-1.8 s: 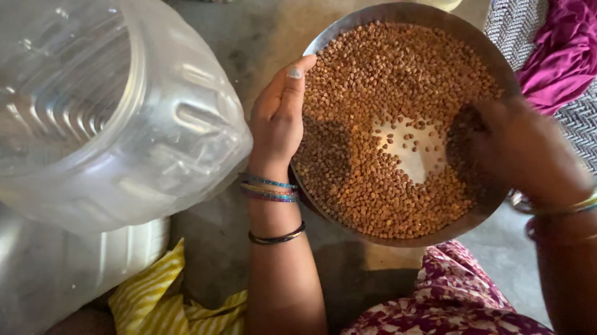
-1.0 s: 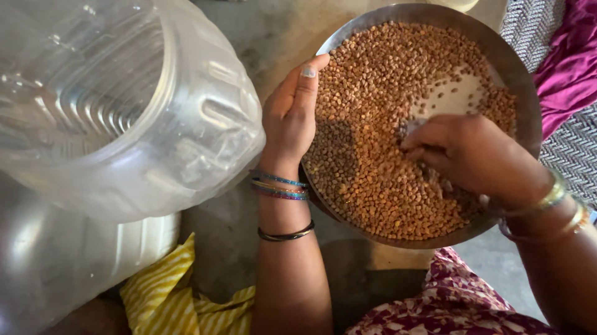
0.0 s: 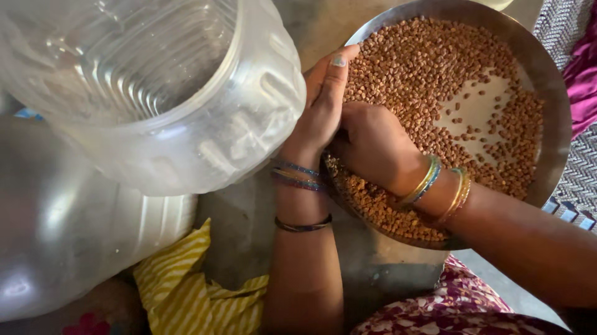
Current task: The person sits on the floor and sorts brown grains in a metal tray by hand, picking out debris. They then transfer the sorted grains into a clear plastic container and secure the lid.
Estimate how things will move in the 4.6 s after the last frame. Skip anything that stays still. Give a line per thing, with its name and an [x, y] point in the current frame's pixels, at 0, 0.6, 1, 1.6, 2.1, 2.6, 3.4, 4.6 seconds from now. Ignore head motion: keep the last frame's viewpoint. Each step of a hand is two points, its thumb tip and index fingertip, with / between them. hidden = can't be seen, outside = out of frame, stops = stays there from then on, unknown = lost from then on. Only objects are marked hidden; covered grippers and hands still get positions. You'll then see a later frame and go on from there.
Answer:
brown grains: [434, 128] [428, 124] [430, 124] [427, 119] [439, 116] [442, 120] [422, 123] [427, 129]
left hand: [339, 60]/[353, 50] [335, 56]/[349, 41] [334, 52]/[349, 40] [332, 45]/[346, 39] [338, 42]/[352, 35] [335, 46]/[351, 38] [324, 49]/[339, 43] [502, 111]/[493, 33]
right hand: [334, 140]/[332, 129] [395, 124]/[395, 115] [537, 140]/[537, 132] [451, 189]/[442, 181] [484, 234]/[452, 223] [446, 204]/[418, 191] [371, 98]/[379, 39] [402, 137]/[411, 68]

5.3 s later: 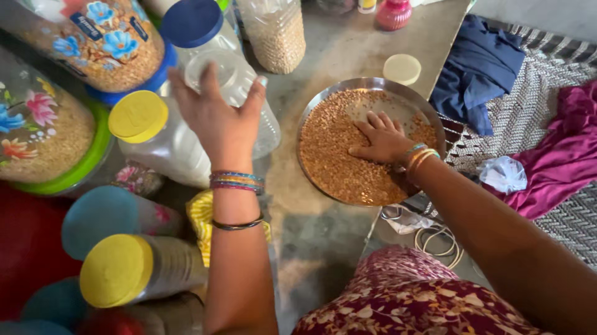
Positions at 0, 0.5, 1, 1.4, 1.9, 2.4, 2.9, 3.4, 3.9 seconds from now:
clear plastic jar: [238, 104] [269, 107] [264, 105] [265, 112] [297, 156] stops
brown grains: [359, 154] [369, 162] [357, 161] [366, 167] [376, 163] [375, 159] [398, 168] [383, 173] [379, 166]
left hand: [262, 84]/[214, 64] [283, 106]/[254, 108] [285, 118]/[238, 79] [286, 121]/[239, 71] [338, 163]/[328, 90] [334, 164]/[320, 95] [345, 167]/[337, 97] [335, 182]/[309, 97] [329, 177]/[303, 105]
right hand: [352, 155]/[358, 123] [345, 130]/[347, 101] [335, 162]/[334, 147] [354, 148]/[349, 139] [404, 100]/[389, 102] [390, 88]/[366, 103] [347, 183]/[342, 151] [387, 117]/[384, 120] [379, 95]/[356, 107]

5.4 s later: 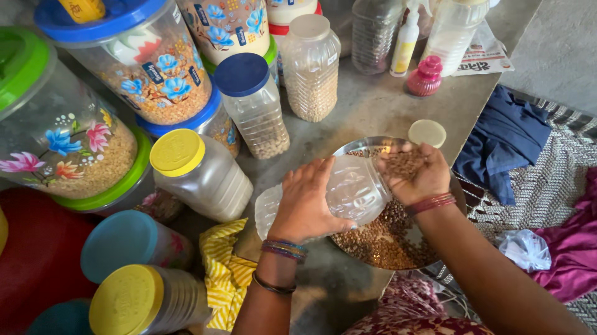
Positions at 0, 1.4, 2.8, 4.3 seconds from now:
right hand: [424, 143]/[410, 151] [401, 164]/[399, 162] [362, 199]/[361, 184] [346, 188]/[341, 168]

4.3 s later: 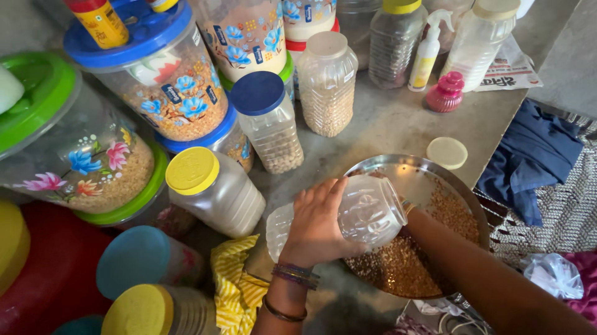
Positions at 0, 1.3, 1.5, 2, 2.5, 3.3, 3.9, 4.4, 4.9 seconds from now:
brown grains: [410, 247] [409, 251] [409, 253] [420, 256] [420, 252] [410, 254] [410, 250] [408, 254] [408, 258]
right hand: [358, 205]/[353, 184] [419, 171]/[408, 182] [419, 190]/[414, 192] [377, 234]/[375, 220] [413, 190]/[411, 193] [425, 182]/[416, 192] [440, 239]/[439, 221] [423, 221]/[423, 216] [410, 225]/[407, 217]

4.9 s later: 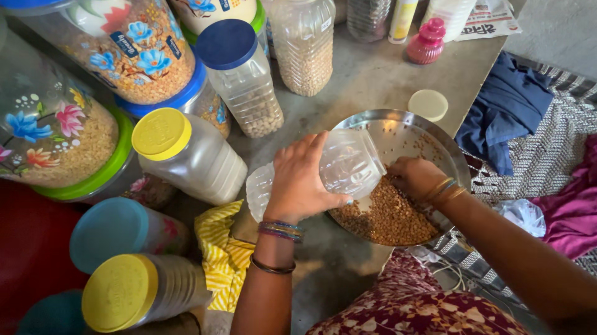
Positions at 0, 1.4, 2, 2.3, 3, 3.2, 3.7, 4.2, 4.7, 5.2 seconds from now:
brown grains: [392, 212] [392, 211] [391, 212] [389, 212] [391, 206] [391, 206] [389, 192] [389, 191] [372, 208] [383, 201]
right hand: [393, 182]/[391, 175] [399, 177]/[396, 171] [391, 180]/[393, 174] [388, 180]/[393, 177] [469, 219]/[464, 215] [434, 232]/[418, 233] [404, 237]/[385, 235] [393, 173]/[409, 143] [369, 175]/[373, 164] [423, 131]/[413, 137]

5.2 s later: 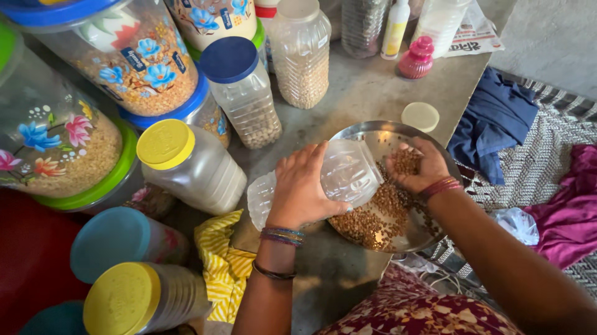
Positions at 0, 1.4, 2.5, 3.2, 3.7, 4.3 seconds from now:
brown grains: [381, 209] [367, 215] [385, 201] [374, 203] [386, 191] [379, 201]
right hand: [416, 141]/[407, 147] [362, 197]/[361, 177] [416, 145]/[391, 148] [360, 190]/[360, 162] [401, 150]/[400, 155] [402, 146]/[385, 156]

